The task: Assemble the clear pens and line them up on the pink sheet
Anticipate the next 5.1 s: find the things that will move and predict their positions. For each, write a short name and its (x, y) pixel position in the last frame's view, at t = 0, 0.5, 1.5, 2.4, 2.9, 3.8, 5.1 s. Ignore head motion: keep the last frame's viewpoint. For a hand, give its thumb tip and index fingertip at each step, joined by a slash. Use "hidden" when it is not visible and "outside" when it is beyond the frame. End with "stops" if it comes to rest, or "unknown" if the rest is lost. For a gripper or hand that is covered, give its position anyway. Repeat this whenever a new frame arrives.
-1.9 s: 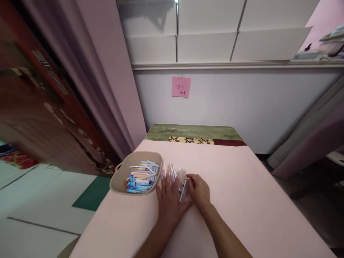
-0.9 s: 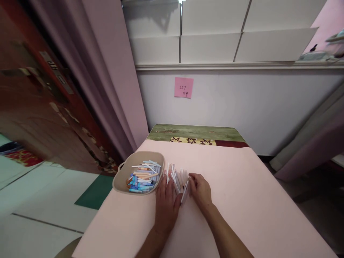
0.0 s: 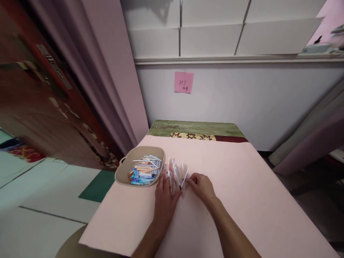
left hand: (177, 189)/(171, 175) (172, 195)/(171, 186) (179, 188)/(181, 182) (182, 192)/(182, 188) (181, 192)/(182, 189) (179, 190)/(182, 189) (178, 191)/(181, 192)
right hand: (188, 178)/(191, 183) (187, 176)/(188, 171) (197, 169)/(195, 171) (187, 176)/(184, 172) (188, 175)/(186, 170) (189, 172)/(186, 177) (190, 175)/(189, 177)

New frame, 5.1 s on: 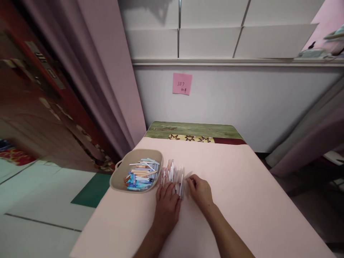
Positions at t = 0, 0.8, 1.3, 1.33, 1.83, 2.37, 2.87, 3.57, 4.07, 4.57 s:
left hand: (177, 198)/(180, 198) (165, 192)/(167, 187) (174, 196)/(177, 195) (176, 197)/(178, 196) (186, 208)/(183, 213) (172, 194)/(174, 192) (182, 191)/(181, 194) (182, 173)/(185, 193) (182, 205)/(182, 215) (182, 208)/(182, 218)
right hand: (189, 180)/(189, 181) (195, 175)/(194, 176) (194, 175)/(194, 175) (196, 173)/(196, 175) (193, 174)/(192, 180) (194, 177)/(192, 180) (193, 177)/(192, 180) (202, 171)/(199, 187) (187, 182)/(187, 185) (181, 186)/(184, 183)

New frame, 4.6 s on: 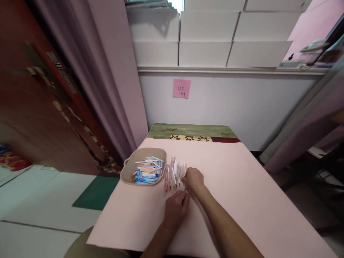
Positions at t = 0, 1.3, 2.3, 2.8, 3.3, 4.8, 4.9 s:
white pen refill: hidden hidden (201, 166) (208, 162) (206, 159) (199, 157) (198, 156)
left hand: (187, 195)/(188, 204) (191, 196)/(196, 188) (180, 184)/(183, 176) (194, 194)/(197, 191) (176, 187)/(173, 173) (180, 182)/(179, 168) (176, 184)/(176, 170)
right hand: (185, 179)/(187, 176) (206, 161)/(204, 159) (193, 173)/(191, 169) (202, 163)/(199, 168) (201, 165)/(198, 168) (196, 168)/(196, 167) (196, 168)/(195, 168)

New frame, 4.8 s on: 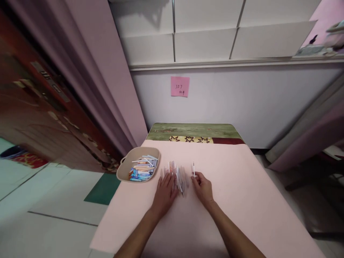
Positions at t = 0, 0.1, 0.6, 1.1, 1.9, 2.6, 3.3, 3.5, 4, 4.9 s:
white pen refill: (194, 171) (193, 170) (193, 175) (192, 175) (190, 176) (191, 177) (193, 193) (191, 194) (190, 195) (188, 195)
clear pen barrel: hidden hidden hidden hidden hidden (173, 198) (160, 195) (159, 196) (159, 196) (160, 192)
left hand: (176, 189)/(176, 175) (173, 192)/(173, 178) (159, 187)/(160, 178) unknown
right hand: (193, 177)/(193, 174) (193, 177)/(193, 175) (193, 182)/(192, 182) (191, 183)/(191, 183) (191, 183)/(190, 184) (192, 184)/(191, 185) (192, 202)/(192, 197) (191, 202)/(192, 205) stops

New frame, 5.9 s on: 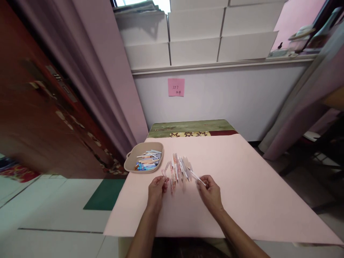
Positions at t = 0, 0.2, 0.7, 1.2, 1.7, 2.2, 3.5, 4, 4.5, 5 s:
white pen refill: (197, 178) (194, 176) (201, 174) (196, 176) (185, 179) (185, 180) (181, 180) (166, 177) stops
clear pen barrel: (164, 176) (166, 174) (161, 173) (165, 173) (169, 175) (172, 177) (174, 178) (156, 177) stops
left hand: (167, 177)/(166, 178) (167, 175)/(167, 173) (161, 174)/(161, 171) (166, 172)/(167, 172) (171, 173)/(172, 173) (174, 176)/(176, 175) (177, 177)/(178, 177) (159, 177)/(159, 177) stops
right hand: (199, 180)/(199, 182) (199, 181)/(198, 184) (202, 177)/(203, 179) (199, 173)/(200, 175) (186, 185)/(184, 179) (190, 183)/(187, 180) (190, 179)/(188, 178) (186, 171)/(189, 173) (186, 172)/(188, 175) (189, 171)/(190, 174)

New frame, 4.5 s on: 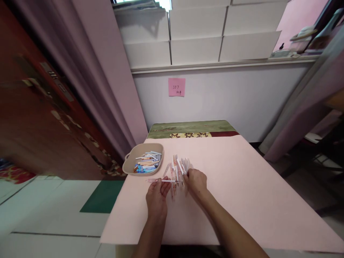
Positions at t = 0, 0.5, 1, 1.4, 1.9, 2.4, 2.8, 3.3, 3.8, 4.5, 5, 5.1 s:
white pen refill: (168, 181) (167, 182) (170, 181) (171, 181) (172, 181) (175, 182) (177, 182) (182, 184) stops
clear pen barrel: (157, 181) (157, 182) (159, 181) (160, 180) (162, 180) (165, 180) (169, 181) (174, 182) stops
clear pen tip piece: hidden (187, 172) (192, 185) (193, 185) (193, 185) (194, 185) (193, 185) (191, 186) (192, 187) stops
left hand: (161, 180)/(161, 181) (160, 181)/(159, 182) (163, 180)/(162, 182) (163, 180)/(162, 181) (165, 179)/(164, 181) (168, 179)/(168, 180) (172, 179)/(172, 181) (178, 181)/(178, 183) stops
right hand: (187, 175)/(189, 178) (190, 173)/(191, 177) (197, 190)/(197, 191) (194, 189)/(194, 188) (195, 188)/(194, 187) (196, 189)/(194, 188) (195, 189)/(194, 187) (193, 189)/(191, 185) (193, 189)/(191, 185) (194, 186)/(194, 192) stops

